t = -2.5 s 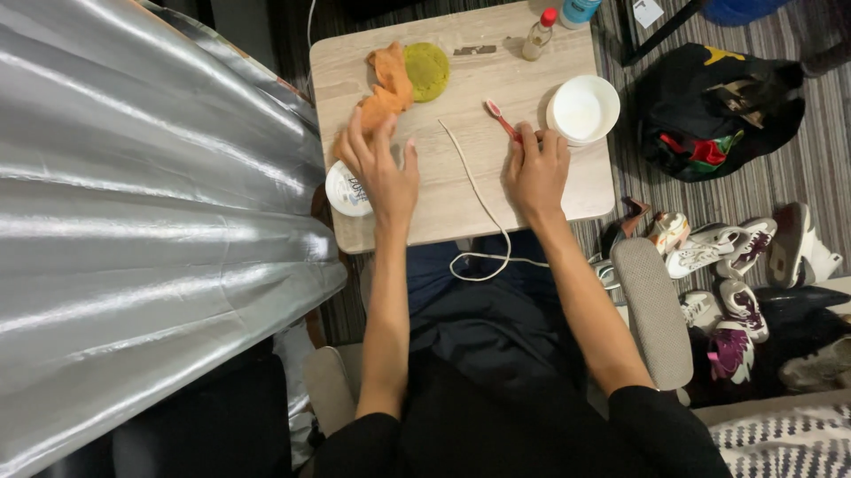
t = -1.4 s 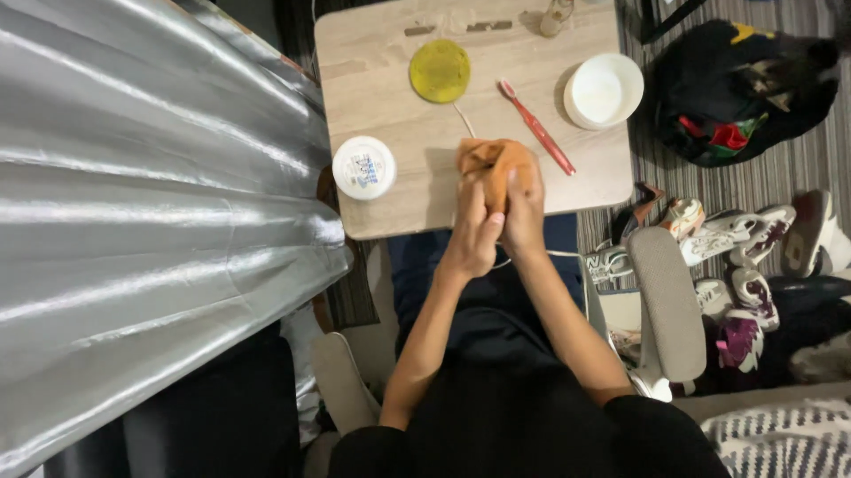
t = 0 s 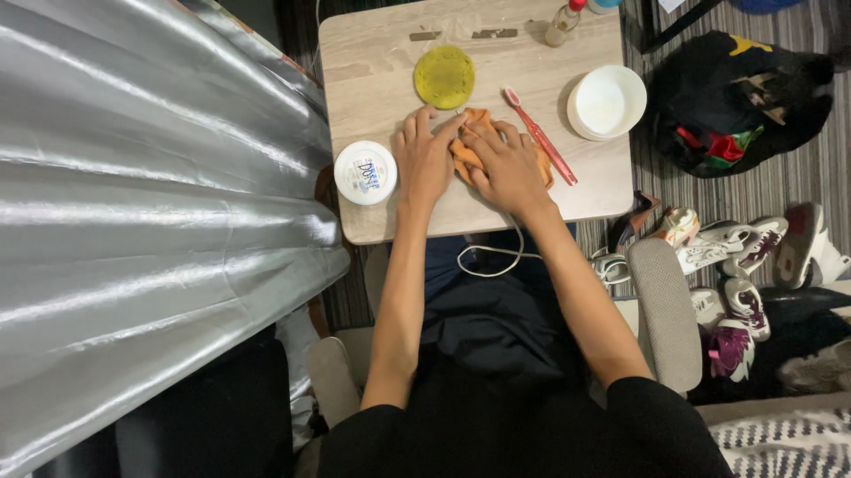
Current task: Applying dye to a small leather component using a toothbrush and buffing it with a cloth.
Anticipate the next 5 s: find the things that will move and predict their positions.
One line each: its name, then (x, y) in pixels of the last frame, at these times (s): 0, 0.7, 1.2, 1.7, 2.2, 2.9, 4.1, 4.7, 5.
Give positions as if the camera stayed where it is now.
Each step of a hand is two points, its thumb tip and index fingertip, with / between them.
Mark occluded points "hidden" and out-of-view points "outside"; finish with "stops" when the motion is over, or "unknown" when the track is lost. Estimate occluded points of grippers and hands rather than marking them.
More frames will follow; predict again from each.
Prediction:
orange cloth: (487, 143) (494, 146) (498, 158) (499, 156) (499, 159) (503, 171) (505, 167) (504, 184) (506, 208)
white shoelace: (520, 242) (531, 255) (550, 275) (549, 264) (546, 261) (541, 278) (509, 275) (470, 276) (471, 283)
left hand: (444, 153)/(464, 120) (451, 127)/(452, 124) (452, 128)/(452, 126) (452, 144)/(450, 140) (453, 141)/(449, 136) (451, 143)/(449, 141) (450, 141)/(447, 141) (451, 139)/(447, 138) (435, 153)/(434, 152)
right hand: (470, 169)/(463, 141) (473, 171)/(462, 145) (475, 184)/(463, 155) (475, 184)/(462, 155) (477, 186)/(463, 157) (482, 197)/(472, 171) (505, 178)/(506, 155) (476, 200)/(471, 173) (504, 202)/(501, 187)

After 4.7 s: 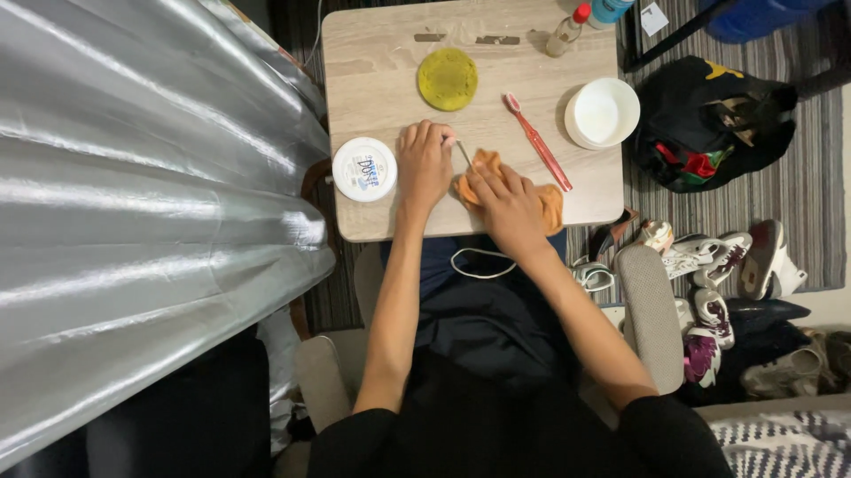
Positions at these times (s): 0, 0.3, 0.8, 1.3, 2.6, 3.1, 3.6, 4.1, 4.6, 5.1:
orange cloth: (503, 189) (507, 211) (533, 193) (471, 103) (376, 102) stops
white shoelace: (509, 268) (504, 266) (513, 250) (501, 247) (518, 225) (511, 248) (492, 250) (477, 261) (472, 282) (456, 259)
left hand: (453, 141)/(449, 140) (437, 154)/(435, 153) (414, 219)/(415, 221) (410, 230)/(414, 232) (475, 233)/(475, 236) (517, 265)/(525, 268) (507, 266)/(518, 265) (484, 255)/(504, 261) (465, 248)/(482, 257) (435, 218)/(454, 220)
right hand: (474, 203)/(471, 176) (505, 206)/(502, 191) (548, 191)/(547, 167) (504, 103)/(492, 81) (483, 234)/(476, 233) (522, 266)/(511, 284) (512, 297)/(508, 313) (512, 367)/(516, 375) (509, 392)/(516, 401) (522, 370)/(505, 374)

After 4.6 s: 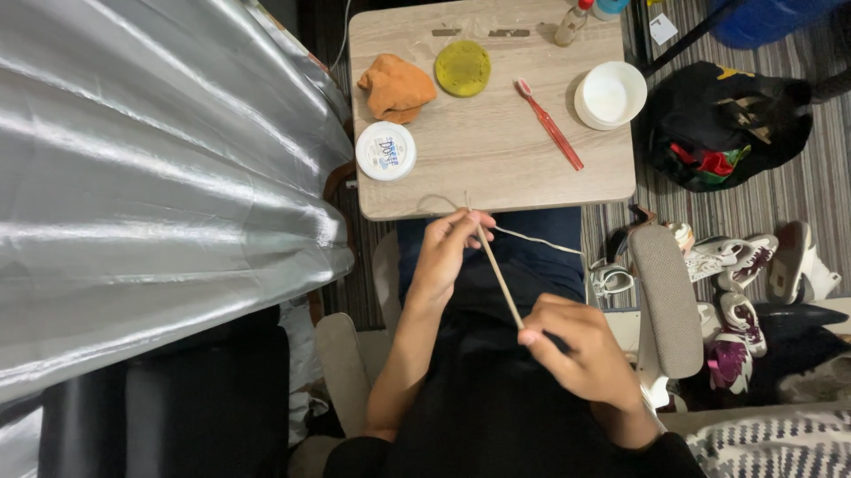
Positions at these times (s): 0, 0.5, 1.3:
white shoelace: (483, 239) (468, 220) (478, 238)
left hand: (477, 213)/(493, 224) (448, 188)/(467, 192) (521, 293)/(510, 312)
right hand: (519, 332)/(526, 344) (532, 317)/(516, 321) (553, 319)/(532, 327)

